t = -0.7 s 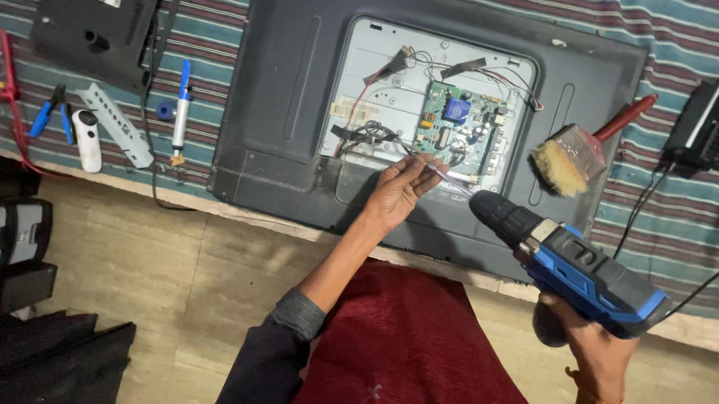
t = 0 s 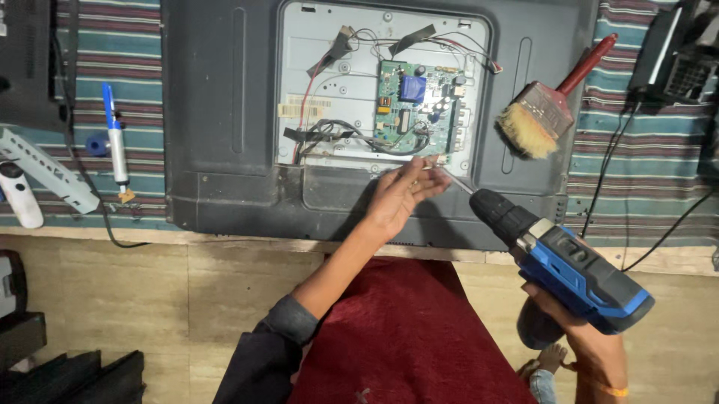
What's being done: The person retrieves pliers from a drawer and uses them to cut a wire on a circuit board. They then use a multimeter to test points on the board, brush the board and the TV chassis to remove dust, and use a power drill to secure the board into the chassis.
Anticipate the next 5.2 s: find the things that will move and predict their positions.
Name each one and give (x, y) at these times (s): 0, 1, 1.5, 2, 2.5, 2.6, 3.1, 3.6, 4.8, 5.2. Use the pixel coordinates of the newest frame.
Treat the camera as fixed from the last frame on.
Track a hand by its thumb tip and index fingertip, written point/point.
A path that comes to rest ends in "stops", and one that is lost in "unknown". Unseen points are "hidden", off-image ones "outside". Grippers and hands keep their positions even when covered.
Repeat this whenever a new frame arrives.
blue and black cordless drill: (564, 269) (574, 178) (564, 177) (567, 172) (564, 162) (568, 162) (608, 250) (573, 274) (571, 258) (572, 260)
left hand: (414, 161)/(434, 165) (416, 191)/(430, 197) (406, 192)/(420, 190) (406, 193)/(422, 191) (407, 188)/(422, 191) (407, 187)/(421, 191) (423, 171)/(440, 177) (412, 166)/(426, 177) (381, 203)/(394, 190) (389, 156)/(394, 146)
right hand: (528, 289)/(547, 262) (564, 214)/(565, 159) (557, 220)/(560, 143) (560, 210)/(550, 136) (545, 213)/(540, 144) (547, 211)/(543, 141) (565, 281)/(577, 216) (541, 303)/(568, 242) (535, 284)/(556, 263) (536, 281)/(562, 267)

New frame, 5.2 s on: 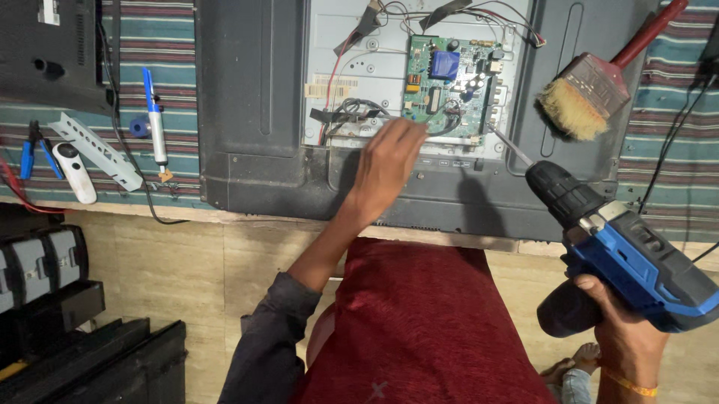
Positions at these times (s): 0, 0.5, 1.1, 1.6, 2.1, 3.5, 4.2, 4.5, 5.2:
blue and black cordless drill: (625, 256) (627, 256) (634, 255) (651, 260) (651, 265) (629, 255) (616, 242) (614, 237) (625, 213)
left hand: (422, 137)/(428, 126) (446, 112)/(448, 87) (452, 98)/(461, 90) (460, 116)/(475, 106) (485, 93)/(489, 93) (475, 128)/(475, 124) stops
right hand: (580, 277)/(611, 263) (583, 279)/(622, 255) (586, 278)/(629, 256) (604, 279)/(646, 261) (608, 280)/(654, 259) (584, 279)/(624, 255) (574, 268)/(617, 252) (573, 263)/(619, 245) (587, 252)/(646, 210)

